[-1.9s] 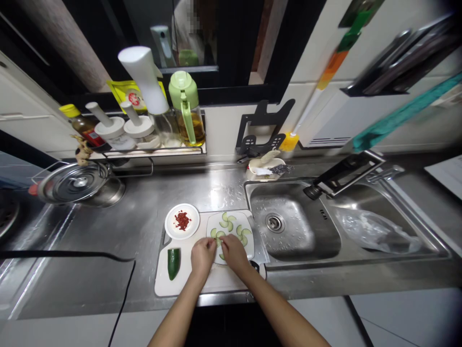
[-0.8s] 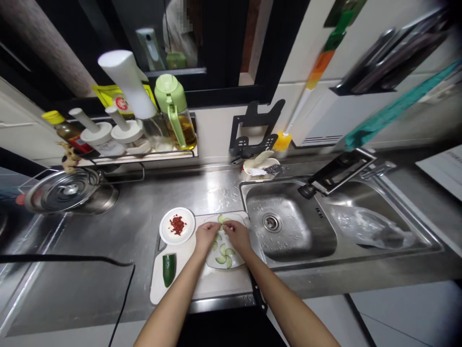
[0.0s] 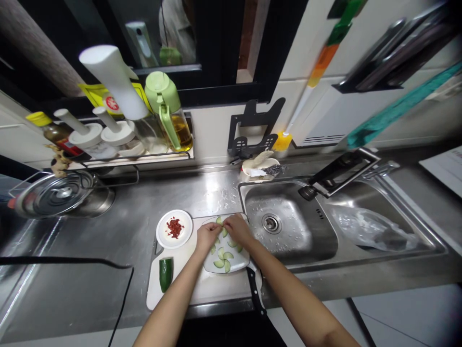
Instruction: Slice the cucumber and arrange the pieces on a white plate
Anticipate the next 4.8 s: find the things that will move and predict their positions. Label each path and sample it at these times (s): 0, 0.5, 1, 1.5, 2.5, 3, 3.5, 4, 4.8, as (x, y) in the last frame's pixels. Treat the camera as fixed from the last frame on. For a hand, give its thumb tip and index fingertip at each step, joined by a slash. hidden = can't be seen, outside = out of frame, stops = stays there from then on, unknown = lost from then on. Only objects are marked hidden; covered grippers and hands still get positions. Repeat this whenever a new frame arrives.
left hand: (220, 228)/(221, 228) (219, 227)/(220, 231) (219, 227)/(220, 232) (219, 228)/(221, 231) (171, 231)/(171, 232) (174, 230)/(174, 232) (171, 231)/(172, 232) (176, 236)/(175, 238) (192, 245)/(194, 246)
right hand: (226, 224)/(223, 227) (226, 223)/(223, 225) (226, 226)/(223, 227) (227, 225)/(224, 227) (222, 241)/(219, 245) (222, 245)/(218, 247) (221, 246)/(217, 249) (221, 247)/(218, 252) (198, 243)/(196, 244)

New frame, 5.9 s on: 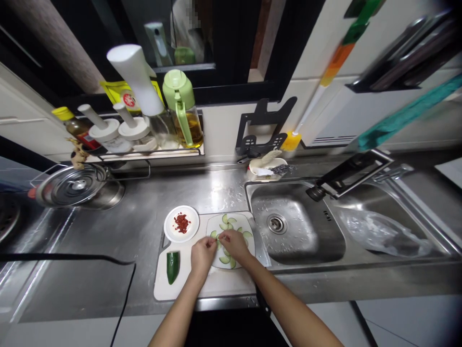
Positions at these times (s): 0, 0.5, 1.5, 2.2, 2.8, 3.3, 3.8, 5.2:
left hand: (214, 242)/(216, 245) (214, 243)/(215, 245) (214, 243)/(214, 246) (215, 243)/(216, 248) (214, 243)/(216, 246) (214, 244)/(215, 247) (214, 244)/(215, 248) (230, 258)/(234, 256)
right hand: (223, 238)/(218, 240) (221, 240)/(216, 241) (222, 239)/(216, 239) (223, 241)/(216, 240) (222, 242)/(216, 241) (222, 241)/(216, 241) (223, 241)/(216, 240) (244, 238)/(229, 242)

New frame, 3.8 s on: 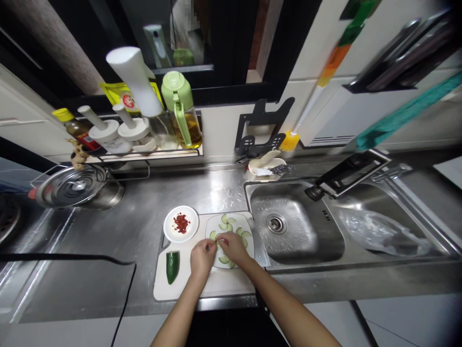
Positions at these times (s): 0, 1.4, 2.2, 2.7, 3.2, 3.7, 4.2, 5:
left hand: (213, 244)/(214, 247) (229, 258)/(233, 255) (233, 256)/(237, 256) (239, 246)/(243, 247) (238, 240)/(241, 240) (239, 241)/(243, 239) (239, 241)/(243, 240) (206, 241)/(209, 240)
right hand: (223, 241)/(216, 240) (244, 237)/(229, 241) (242, 256)/(239, 252) (247, 248)/(244, 249) (247, 240)/(245, 241) (246, 240)/(244, 241) (247, 241)/(245, 241) (240, 247)/(238, 249)

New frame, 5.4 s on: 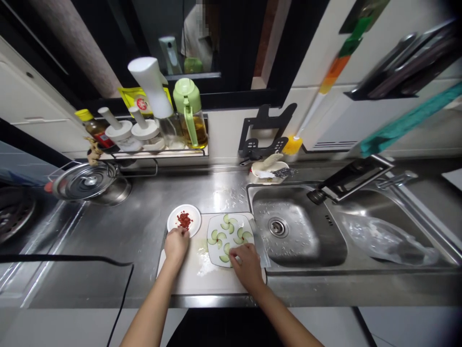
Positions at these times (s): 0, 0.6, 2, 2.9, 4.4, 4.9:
left hand: (186, 231)/(187, 232) (187, 233)/(187, 234) (226, 257)/(227, 260) (226, 256)/(228, 259) (224, 252)/(226, 256) (186, 234)/(187, 229)
right hand: (232, 254)/(230, 257) (242, 254)/(240, 256) (236, 257)/(233, 257) (234, 255)/(233, 258) (238, 255)/(235, 259) (248, 253)/(244, 254)

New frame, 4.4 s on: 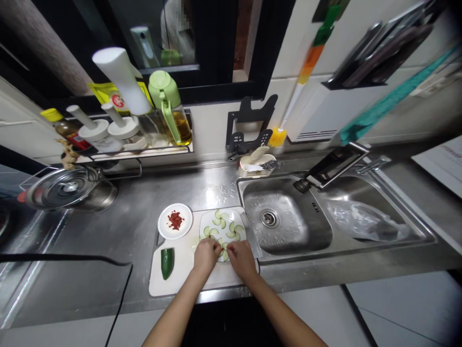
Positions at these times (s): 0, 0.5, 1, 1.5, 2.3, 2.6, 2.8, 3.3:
white square plate with cucumber slices: (222, 234) (222, 234) (222, 234) (223, 234) (216, 238) (210, 242) stops
left hand: (217, 246)/(219, 250) (178, 233)/(179, 227) (202, 247)/(204, 245) (204, 250)/(205, 247) (198, 252)/(197, 249) unknown
right hand: (231, 248)/(228, 252) (239, 245)/(236, 247) (247, 241)/(244, 235) (247, 239)/(243, 236) (242, 238)/(239, 236) (237, 244)/(236, 240) (234, 246)/(237, 242) (227, 251)/(235, 239)

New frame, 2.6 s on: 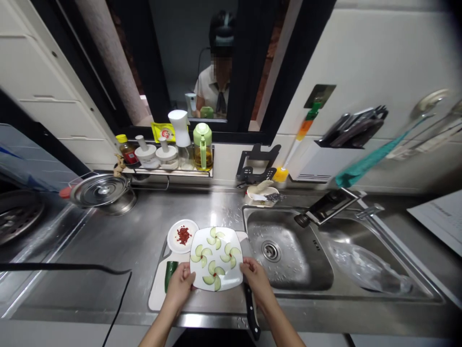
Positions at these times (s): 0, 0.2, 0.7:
right hand: (240, 263)/(239, 261) (238, 264)/(240, 262) (232, 267)/(239, 259)

